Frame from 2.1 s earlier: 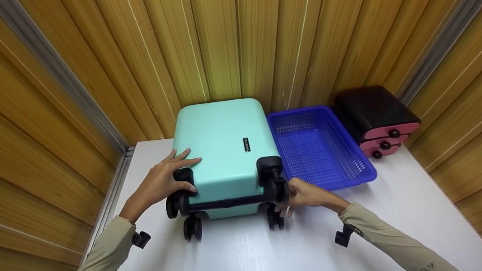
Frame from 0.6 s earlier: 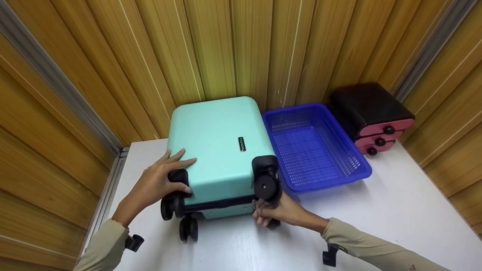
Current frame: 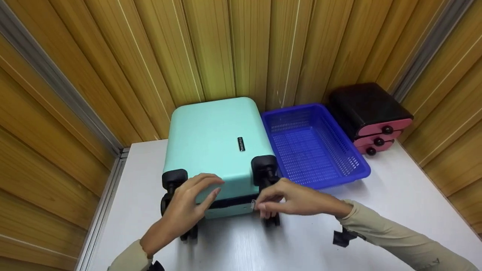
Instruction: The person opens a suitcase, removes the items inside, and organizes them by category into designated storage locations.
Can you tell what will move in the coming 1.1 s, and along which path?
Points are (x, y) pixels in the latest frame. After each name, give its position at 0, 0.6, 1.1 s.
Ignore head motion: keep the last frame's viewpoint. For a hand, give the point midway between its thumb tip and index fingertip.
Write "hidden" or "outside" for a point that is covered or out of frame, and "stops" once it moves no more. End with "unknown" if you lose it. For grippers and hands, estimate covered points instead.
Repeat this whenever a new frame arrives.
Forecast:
left hand: (226, 190) (250, 213) unknown
right hand: (262, 212) (252, 159) unknown

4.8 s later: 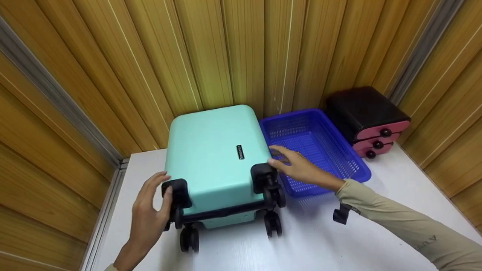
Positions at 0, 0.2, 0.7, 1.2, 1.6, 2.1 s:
left hand: (175, 187) (204, 184) (252, 184) (274, 185) (276, 182) unknown
right hand: (273, 159) (281, 169) (282, 183) stops

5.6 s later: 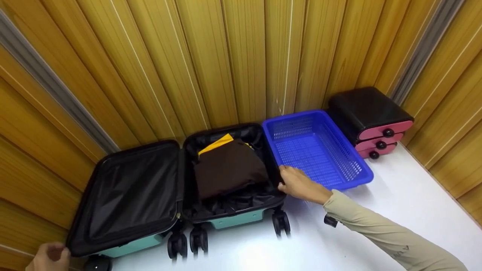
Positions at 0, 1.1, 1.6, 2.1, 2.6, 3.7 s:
left hand: (68, 250) (118, 189) (160, 174) (197, 177) (203, 179) (212, 175)
right hand: (284, 182) (286, 165) (274, 160) (264, 161) (260, 163) (259, 163)

